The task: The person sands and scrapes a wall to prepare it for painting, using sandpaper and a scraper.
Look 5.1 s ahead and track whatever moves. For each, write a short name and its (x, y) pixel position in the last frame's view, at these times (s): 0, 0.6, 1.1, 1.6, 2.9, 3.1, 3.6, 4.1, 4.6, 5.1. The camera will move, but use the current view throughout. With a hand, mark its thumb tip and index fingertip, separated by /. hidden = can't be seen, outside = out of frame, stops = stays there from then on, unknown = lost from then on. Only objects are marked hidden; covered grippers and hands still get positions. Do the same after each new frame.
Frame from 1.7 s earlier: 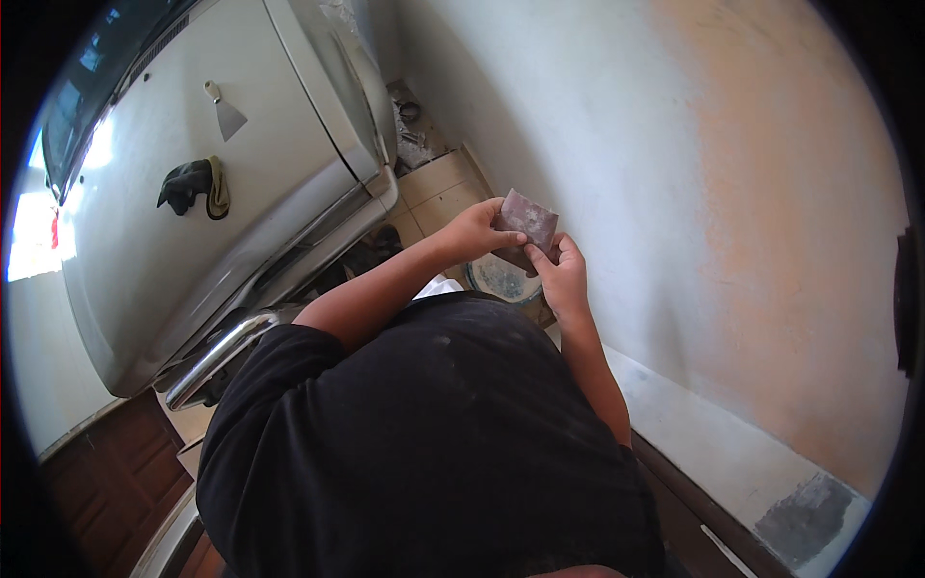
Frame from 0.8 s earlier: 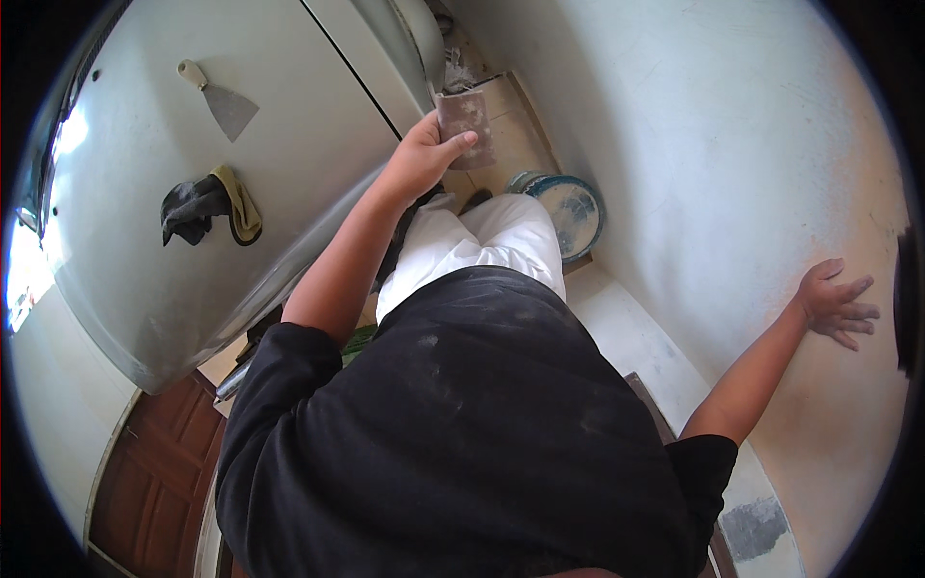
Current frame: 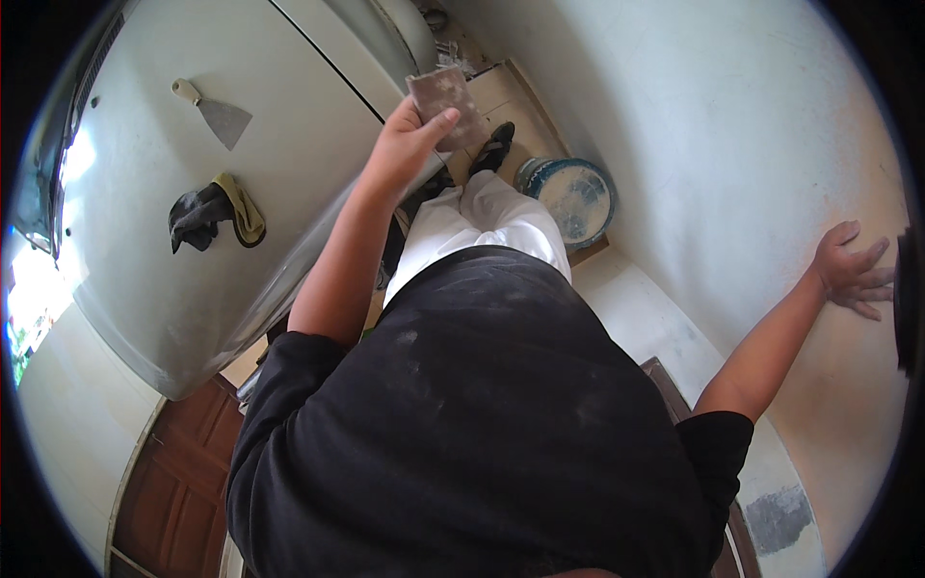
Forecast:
folded brown sandpaper: (445, 108) (438, 86) (445, 74) hidden (464, 98) (466, 95) (474, 99) (476, 99) (493, 88) (469, 68)
left hand: (454, 110)/(455, 97) (445, 85)/(447, 74) (452, 74)/(452, 61) unknown

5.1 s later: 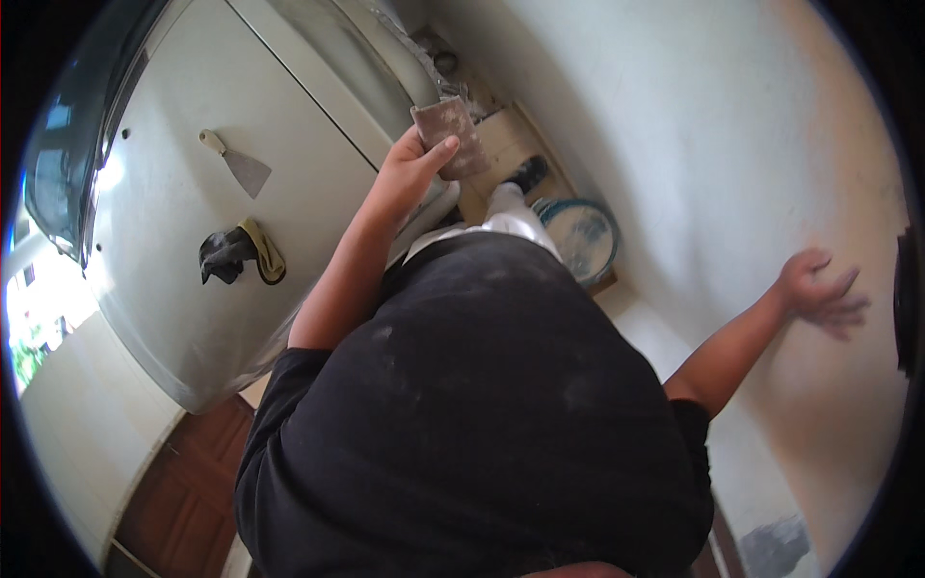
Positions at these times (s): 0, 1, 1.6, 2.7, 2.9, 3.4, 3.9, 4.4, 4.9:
folded brown sandpaper: (449, 137) outside hidden hidden hidden outside hidden hidden outside
left hand: (455, 135)/(461, 123) (557, 6)/outside unknown
right hand: (826, 245)/(851, 259) (631, 134)/(636, 103) (635, 146)/(637, 136) unknown

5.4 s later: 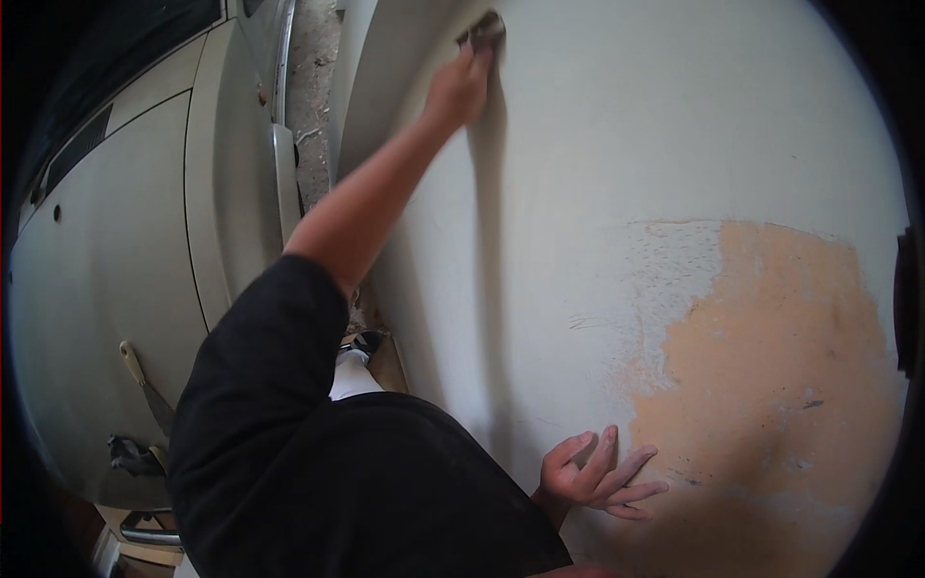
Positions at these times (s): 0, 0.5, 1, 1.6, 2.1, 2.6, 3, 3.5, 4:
folded brown sandpaper: (483, 33) (446, 76) (454, 173) outside outside (444, 227) (483, 216) (471, 250) (459, 341)
left hand: (485, 57)/(484, 57) (457, 87)/(453, 81) (464, 186)/(453, 167) outside outside (450, 234)/(445, 220) (486, 248)/(484, 213) (480, 266)/(467, 243) (472, 350)/(465, 331)
right hand: (595, 436)/(615, 425) (596, 436)/(623, 427) (559, 321)/(592, 277) (535, 225)/(540, 194) (526, 231)/(535, 207) (508, 259)/(521, 222) (497, 253)/(504, 207) (479, 408)/(484, 389) (457, 494)/(471, 475)

